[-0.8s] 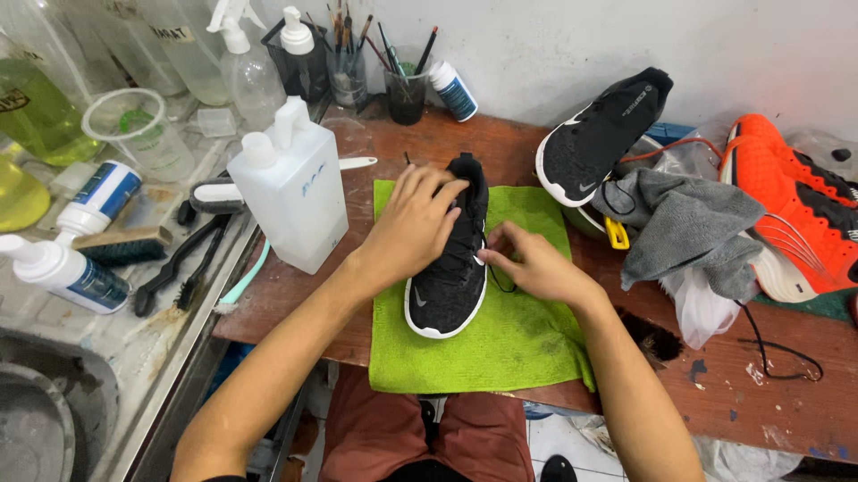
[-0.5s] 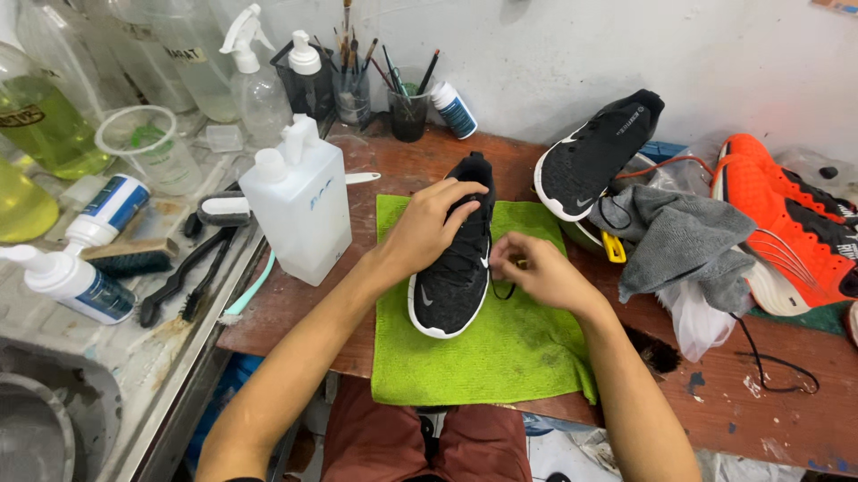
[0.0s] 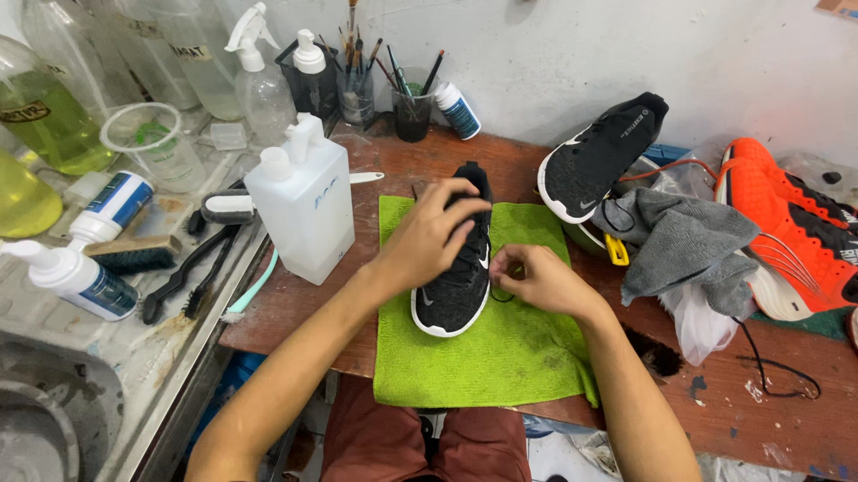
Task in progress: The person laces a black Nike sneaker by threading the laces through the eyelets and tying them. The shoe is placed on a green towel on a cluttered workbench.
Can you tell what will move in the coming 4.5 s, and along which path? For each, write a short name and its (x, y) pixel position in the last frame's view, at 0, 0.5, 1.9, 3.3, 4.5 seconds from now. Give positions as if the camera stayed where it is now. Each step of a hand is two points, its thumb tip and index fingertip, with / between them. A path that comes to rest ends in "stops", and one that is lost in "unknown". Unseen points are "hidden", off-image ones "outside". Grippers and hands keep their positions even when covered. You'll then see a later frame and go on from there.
black Nike sneaker: (456, 262) (460, 266) (464, 257) (475, 254) (464, 255)
black shoelace: (495, 281) (482, 264) (419, 223) (482, 221) (468, 224)
left hand: (472, 225)/(487, 209) (468, 236)/(487, 209) (422, 173)/(425, 145) (471, 202)/(479, 202) (456, 211)/(465, 210)
right hand: (495, 283)/(493, 275) (493, 300)/(493, 279) (475, 216)/(465, 196) (493, 216)/(494, 204) (487, 224)/(473, 215)

